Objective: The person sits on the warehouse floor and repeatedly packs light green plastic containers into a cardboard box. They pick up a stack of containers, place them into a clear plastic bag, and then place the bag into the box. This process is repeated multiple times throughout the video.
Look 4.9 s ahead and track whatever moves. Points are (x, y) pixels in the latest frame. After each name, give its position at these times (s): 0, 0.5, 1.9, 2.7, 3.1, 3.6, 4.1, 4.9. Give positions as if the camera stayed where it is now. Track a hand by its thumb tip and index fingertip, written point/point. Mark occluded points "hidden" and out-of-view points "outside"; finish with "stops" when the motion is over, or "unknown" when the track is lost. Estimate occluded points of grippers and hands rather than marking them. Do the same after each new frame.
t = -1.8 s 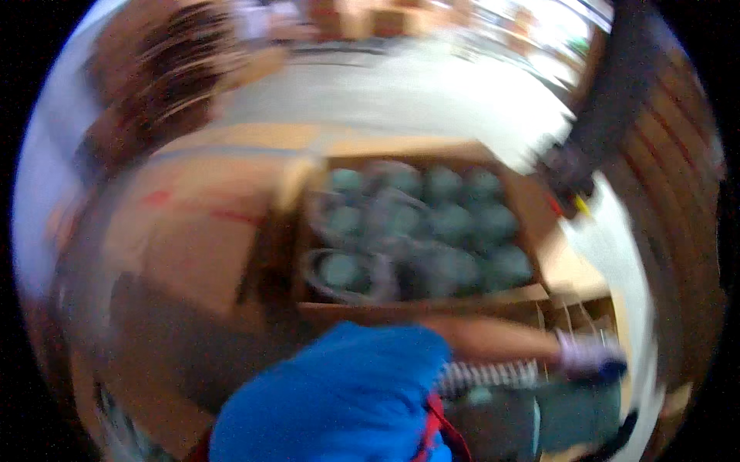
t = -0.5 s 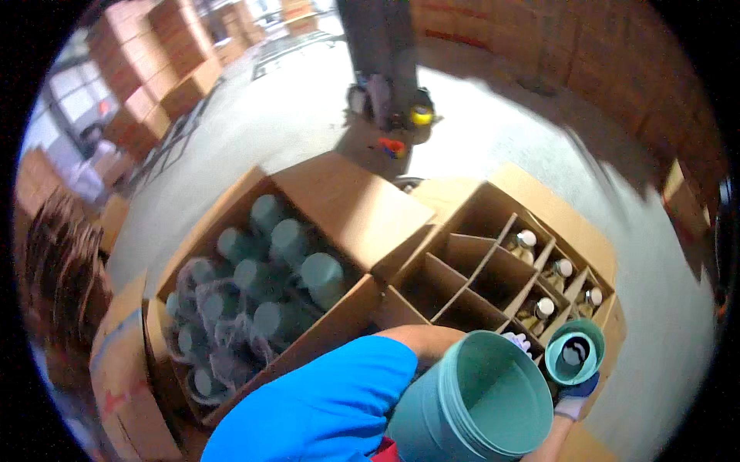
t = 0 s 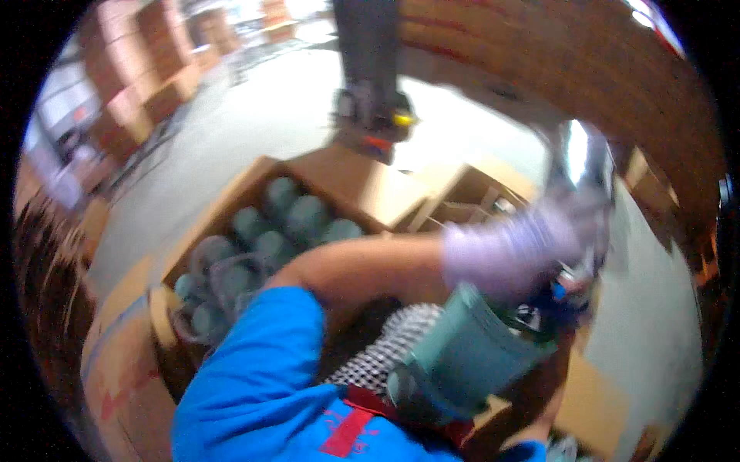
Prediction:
light green thermos shell: (468, 358) (430, 362) (500, 343) (442, 358) (432, 367) (448, 365) (449, 371) (451, 384)
round green thermos base cap: (563, 289) (566, 282) (513, 291) (516, 308) (520, 309) (516, 305) (507, 304) (516, 377)
silver glass thermos liner: (578, 196) (502, 325) (509, 321) hidden hidden hidden hidden hidden
left hand: (550, 303)/(604, 281) (488, 311)/(525, 299) (482, 300)/(525, 256) (479, 323)/(515, 298) (490, 316)/(511, 296) (490, 297)/(517, 279) (468, 275)/(487, 252) outside
right hand: (585, 283)/(586, 265) (553, 279)/(555, 260) (567, 277)/(549, 257) (530, 314)/(550, 284) (530, 309)/(541, 284) (544, 308)/(543, 277) (595, 300)/(554, 274) (554, 440)/(547, 406)

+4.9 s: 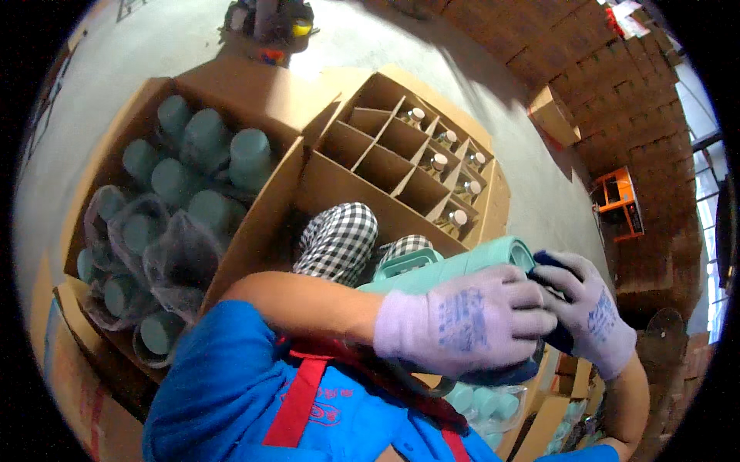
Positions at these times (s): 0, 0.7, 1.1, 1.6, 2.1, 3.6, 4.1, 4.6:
light green thermos shell: (439, 277) (425, 272) (434, 271) (409, 282) (423, 269) (406, 251) (385, 242) (385, 251)
round green thermos base cap: (512, 256) (505, 244) (512, 252) (498, 226) (488, 210) (466, 185) (439, 186) (433, 177)
clear plastic bag: (183, 263) (183, 263) (183, 263) (183, 263) (196, 243) (410, 139) (366, 182) (424, 224)
left hand: (491, 365)/(518, 346) (519, 351)/(522, 337) (499, 358)/(524, 338) (510, 330)/(531, 305) (189, 227)/(201, 219) (380, 185)/(393, 172) (300, 254)/(307, 229) (353, 241)/(353, 218)
right hand: (540, 314)/(531, 283) (546, 303)/(535, 279) (536, 309)/(534, 283) (539, 305)/(537, 279) (517, 177)/(509, 187) (477, 270)/(488, 262) (478, 254)/(461, 234) (420, 249)/(415, 230)

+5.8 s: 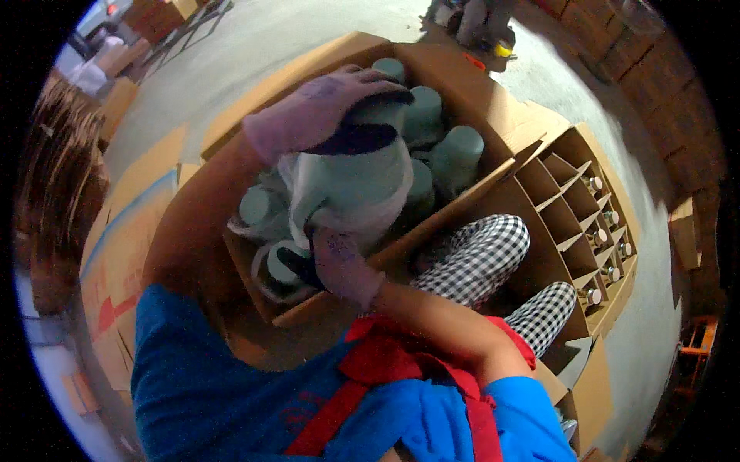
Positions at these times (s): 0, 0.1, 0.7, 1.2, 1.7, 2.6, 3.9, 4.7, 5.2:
light green thermos shell: (361, 173) (375, 180) (353, 219) stops
light green thermos shell: (419, 187) (419, 187) (419, 187) (414, 184) (620, 226) (583, 300) (569, 300) stops
round green thermos base cap: hidden hidden hidden hidden hidden (612, 247) (579, 197) (609, 181) (599, 190)
silver glass thermos liner: (590, 297) (590, 297) (590, 297) (590, 297) (590, 297) (590, 297) (587, 300) (642, 258) (629, 271)
clear plastic bag: (347, 196) (360, 196) (360, 203) stops
clear plastic bag: hidden hidden hidden hidden (531, 199) (526, 280) stops
left hand: (377, 133)/(401, 92) (398, 146)/(430, 115) (375, 231)/(385, 219) (371, 188)/(376, 184) (549, 216)/(573, 196) (585, 225)/(598, 223) (587, 172)/(582, 162) (672, 239)/(677, 194) (622, 175)/(624, 173)
right hand: (307, 254)/(312, 231) (305, 241)/(307, 222) (471, 257)/(461, 233) (511, 330)/(513, 314) (614, 258)/(606, 235) (639, 278)/(636, 260) (579, 299)/(590, 285) (646, 275)/(647, 260) (613, 239)/(604, 228)

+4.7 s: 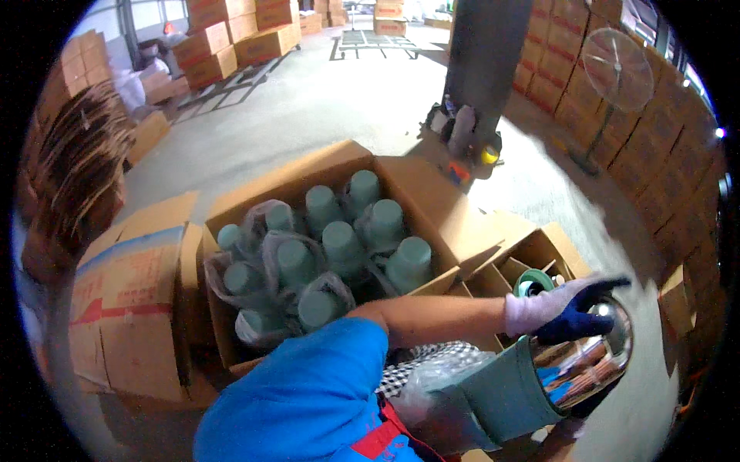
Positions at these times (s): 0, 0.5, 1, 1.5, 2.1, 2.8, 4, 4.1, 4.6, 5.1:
light green thermos shell: (503, 398) (503, 398) (503, 398) (503, 398) (503, 398) (460, 411) (478, 400) (478, 399) (483, 398) (488, 401)
round green thermos base cap: (533, 285) (554, 293) (616, 308) (636, 343) (563, 376) (544, 372) (547, 363) (547, 361) (549, 361) (547, 377)
silver glass thermos liner: (584, 352) (552, 367) (552, 367) hidden hidden hidden hidden hidden hidden hidden
left hand: (604, 331)/(620, 283) (571, 275)/(579, 272) (603, 333)/(624, 298) (585, 384)/(617, 384) (545, 388)/(581, 369) (554, 386)/(565, 356) (557, 345)/(561, 341) (554, 345)/(560, 341) (555, 333)/(554, 339) (546, 297)/(551, 316)
right hand: (607, 367)/(612, 351) (578, 337)/(570, 328) (597, 311)/(589, 304) (615, 324)/(607, 318) (608, 370)/(581, 351) (599, 383)/(582, 342) (528, 389)/(571, 366) (528, 387)/(571, 366) (525, 392)/(570, 362) (597, 386)/(584, 362)

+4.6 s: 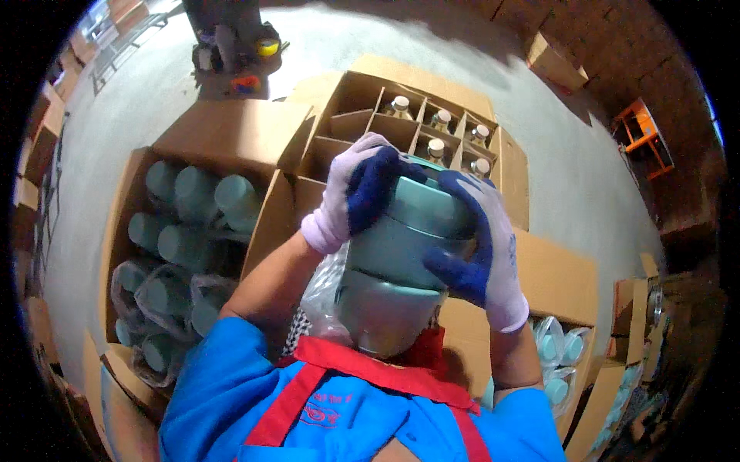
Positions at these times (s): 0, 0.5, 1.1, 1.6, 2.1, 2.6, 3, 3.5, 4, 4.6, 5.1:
light green thermos shell: (395, 277) (409, 271) (398, 268) (413, 312) (394, 340) (450, 355) (420, 320) (424, 288) (406, 261) (233, 297) (218, 265)
round green thermos base cap: (425, 196) (443, 206) (430, 193) (495, 288) (501, 321) (552, 341) (504, 276) (452, 216) (430, 188) hidden hidden
clear plastic bag: (325, 295) (325, 295) (325, 295) (325, 295) (325, 295) (325, 295) (371, 207) (405, 218) (400, 169) (225, 237) (220, 289)
left hand: (402, 167)/(410, 172) (373, 133)/(396, 147) (375, 157)/(399, 156) (475, 414)/(507, 393) (464, 441)/(487, 427) (365, 254)/(346, 200) (449, 71)/(455, 79) (379, 393)/(411, 393) (359, 277)/(336, 227) (187, 252)/(196, 219) (222, 208)/(226, 201)
right hand: (423, 252)/(451, 184) (510, 179)/(474, 166) (519, 184)/(460, 184) (532, 345)/(542, 320) (543, 364)/(535, 342) (558, 327)/(560, 337) (555, 167)/(532, 138) (467, 277)/(469, 254) (479, 265)/(479, 234) (263, 257)/(245, 254) (319, 239)/(316, 236)

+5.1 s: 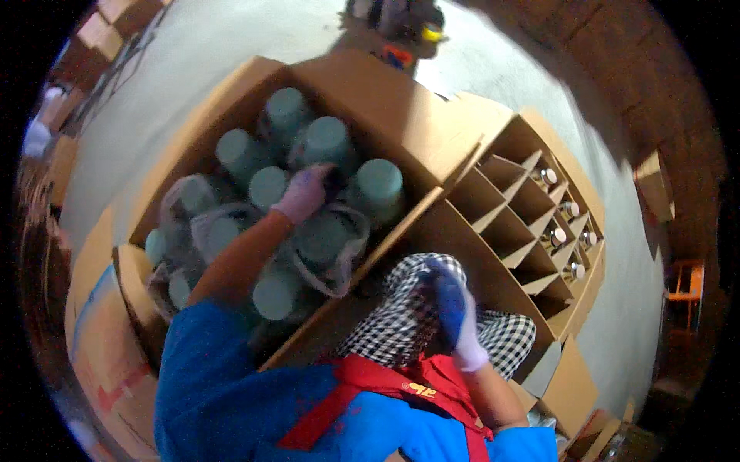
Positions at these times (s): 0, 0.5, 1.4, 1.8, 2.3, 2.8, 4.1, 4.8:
light green thermos shell: (268, 188) (268, 188) (271, 205) (258, 112) (502, 346) (483, 346) (476, 325) (476, 325)
round green thermos base cap: hidden hidden hidden hidden (600, 281) (573, 313) (522, 186) (547, 206)
silver glass thermos liner: (555, 238) (555, 238) (555, 238) (555, 238) (555, 238) (555, 238) (534, 236) (647, 280)
clear plastic bag: hidden hidden hidden (310, 153) (543, 122) (343, 265) stops
left hand: (327, 178)/(333, 171) (287, 170)/(296, 169) (232, 202)/(234, 198) (179, 263)/(198, 209) (611, 148)/(613, 158) (538, 291)/(554, 271) (518, 141)/(521, 146) (648, 249)/(649, 198)
right hand: (429, 274)/(421, 265) (461, 351)/(468, 326) (467, 380)/(472, 357) (492, 297)/(485, 272) (631, 314)/(628, 289) (581, 343)/(580, 311) (532, 232)/(543, 212) (656, 296)/(670, 263)

